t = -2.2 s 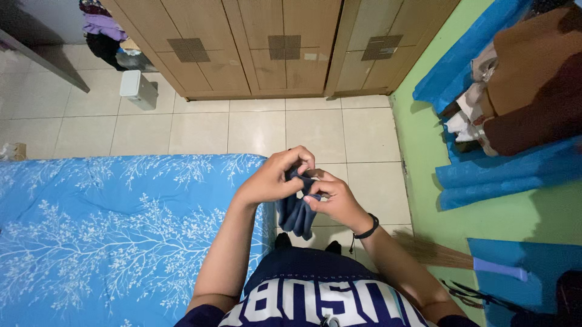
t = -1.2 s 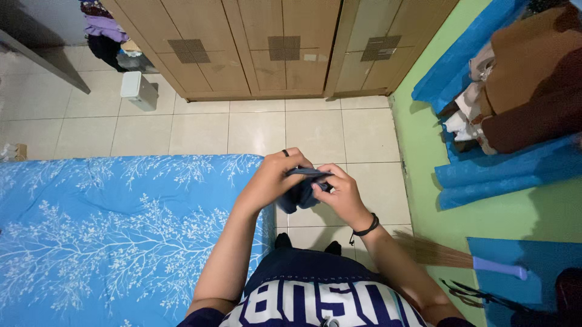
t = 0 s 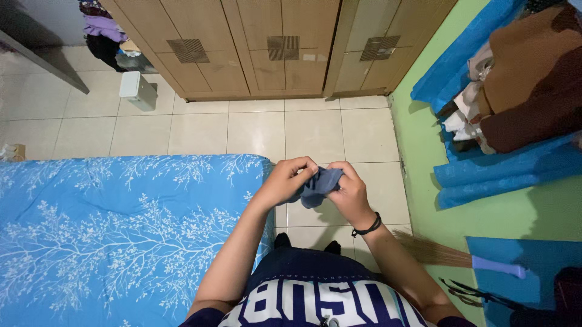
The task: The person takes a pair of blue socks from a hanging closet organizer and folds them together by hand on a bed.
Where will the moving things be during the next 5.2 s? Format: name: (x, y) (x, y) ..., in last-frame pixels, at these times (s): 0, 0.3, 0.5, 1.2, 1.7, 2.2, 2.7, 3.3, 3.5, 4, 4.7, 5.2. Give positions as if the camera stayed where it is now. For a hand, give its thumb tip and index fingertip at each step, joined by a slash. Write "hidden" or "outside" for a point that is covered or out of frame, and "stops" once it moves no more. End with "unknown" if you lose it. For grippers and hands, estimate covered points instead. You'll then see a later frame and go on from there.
blue-gray cloth garment: (316, 187) (305, 194) (305, 200) (314, 204) (307, 201) (307, 192) (318, 168) (315, 183) (314, 187) (305, 192) (310, 195) (308, 199)
left hand: (314, 169)/(314, 174) (308, 162)/(309, 166) (318, 170)/(316, 172) (329, 194)/(316, 177) (317, 178)/(318, 174) (301, 161)/(303, 159) (258, 145)/(259, 148) (286, 148)/(287, 149) (304, 156)/(305, 155) (314, 164)/(316, 162) (315, 166)/(321, 163) (314, 170)/(321, 164)
right hand: (320, 185)/(326, 176) (321, 189)/(325, 180) (316, 195)/(320, 186) (316, 199)/(316, 187) (320, 195)/(322, 185) (334, 175)/(337, 173) (381, 151)/(381, 155) (356, 156)/(352, 155) (339, 163)/(335, 159) (331, 176)/(321, 168) (321, 176)/(320, 173) (318, 177)/(326, 175)

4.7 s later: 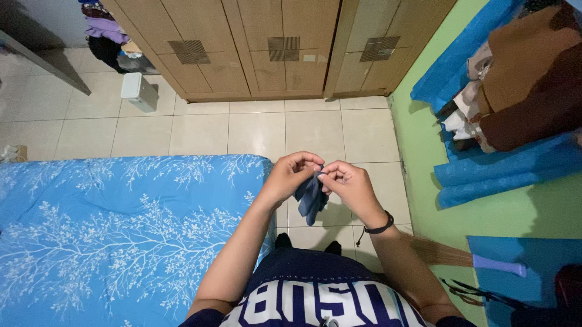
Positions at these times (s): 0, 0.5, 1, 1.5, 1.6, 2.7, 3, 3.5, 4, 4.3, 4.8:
left hand: (316, 167)/(321, 164) (314, 171)/(321, 165) (313, 176)/(321, 165) (307, 168)/(314, 159) (307, 169)/(313, 160) (308, 173)/(312, 168) (304, 171)/(313, 164) (322, 172)/(315, 162) (326, 186)/(324, 180) (325, 185)/(329, 179) (316, 170)/(317, 165)
right hand: (322, 177)/(320, 174) (319, 178)/(326, 176) (316, 181)/(324, 176) (316, 185)/(317, 183) (316, 185)/(318, 183) (319, 190)/(324, 185) (315, 195)/(315, 189) (327, 186)/(331, 183) (330, 186)/(331, 186) (326, 196)/(325, 191) (323, 197)/(327, 195)

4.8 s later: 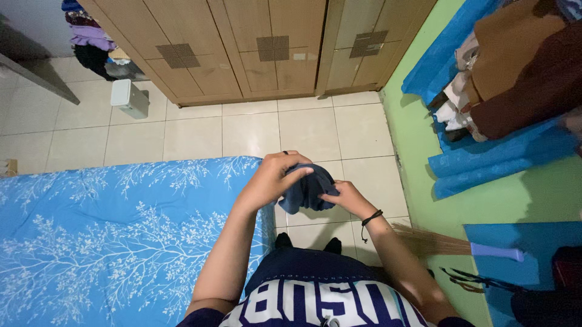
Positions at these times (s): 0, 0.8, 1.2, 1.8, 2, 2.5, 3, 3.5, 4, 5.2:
blue-gray cloth garment: (307, 189) (297, 176) (293, 172) (314, 175) (316, 180) (307, 179) (316, 167) (319, 161) (313, 164) (335, 155)
left hand: (311, 170)/(312, 165) (269, 155)/(267, 151) (238, 152)/(239, 147) (239, 168)/(241, 160) (238, 173)/(241, 166) (228, 168)/(229, 160) (225, 155)/(225, 152) (227, 148)/(228, 142) (224, 150)/(229, 140) (270, 167)/(282, 169)
right hand: (321, 197)/(324, 195) (352, 187)/(354, 183) (376, 176)/(376, 174) (397, 172)/(393, 166) (399, 175)/(402, 169) (405, 174)/(402, 166) (413, 156)/(407, 146) (418, 147)/(411, 136) (421, 143)/(421, 115) (420, 106)/(418, 102)

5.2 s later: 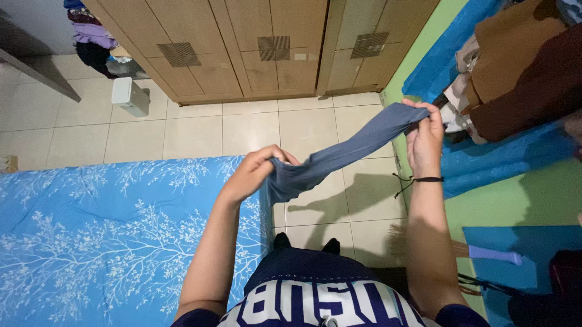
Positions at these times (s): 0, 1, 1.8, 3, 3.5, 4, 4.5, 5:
blue-gray cloth garment: (336, 156) (341, 157) (314, 173) (314, 169) (310, 166) (309, 166) (307, 158) (314, 158)
left hand: (272, 166)/(283, 168) (310, 182)/(320, 184) (309, 156)/(318, 144) (307, 153)/(308, 146) (303, 151)/(304, 141) (304, 151)/(305, 143) (281, 145)/(283, 136) (272, 142)/(274, 132)
right hand: (422, 110)/(420, 105) (363, 120)/(362, 113) (328, 148)/(320, 140) (347, 143)/(345, 151) (318, 181)/(332, 166) (322, 178)/(332, 167) (351, 166)/(355, 156) (357, 166)/(367, 159)

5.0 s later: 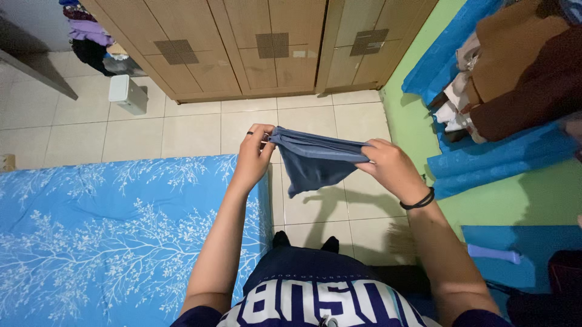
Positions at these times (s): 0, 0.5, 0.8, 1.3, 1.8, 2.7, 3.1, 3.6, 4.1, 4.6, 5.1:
blue-gray cloth garment: (314, 158) (317, 161) (315, 161) (316, 162) (313, 167) (304, 165) (304, 165) (310, 161) (312, 159) (310, 155) (296, 139)
left hand: (272, 141)/(274, 131) (277, 137)/(277, 130) (277, 135)/(276, 126) (279, 132)/(282, 124) (291, 134)/(295, 124) (310, 153)/(313, 136) (306, 144)/(312, 129) (300, 151)/(309, 136) (306, 156)/(311, 142) (313, 152)/(315, 137) (296, 116)/(293, 101)
right hand: (357, 166)/(367, 159) (352, 165)/(354, 156) (353, 168)/(349, 157) (350, 172)/(342, 158) (334, 179)/(330, 169) (311, 159)/(321, 148) (312, 152)/(320, 129) (317, 145)/(321, 140) (341, 151)/(322, 135) (311, 161)/(307, 151) (326, 156)/(300, 159)

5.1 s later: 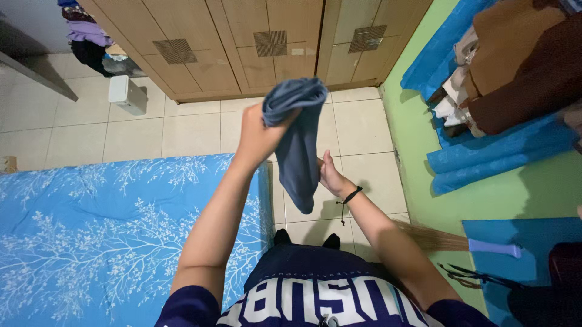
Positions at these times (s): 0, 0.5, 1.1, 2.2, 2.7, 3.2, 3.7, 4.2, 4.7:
blue-gray cloth garment: (296, 136) (276, 132) (292, 152) (318, 149) (324, 147) (328, 157) (325, 150) (333, 155) (336, 155)
left hand: (297, 113)/(294, 98) (244, 62)/(241, 53) (245, 91)/(242, 97) (299, 142)/(304, 129) (320, 137)/(321, 108) (313, 134)/(326, 119) (312, 133)/(324, 122) (312, 129)/(329, 124) (333, 146)/(331, 135)
right hand: (327, 153)/(301, 156) (314, 190)/(308, 181) (340, 187)/(325, 180) (348, 127)/(326, 127) (347, 132)/(330, 130) (347, 138)/(335, 132) (337, 158)/(351, 118) (337, 150)/(347, 137) (344, 144)/(352, 130)

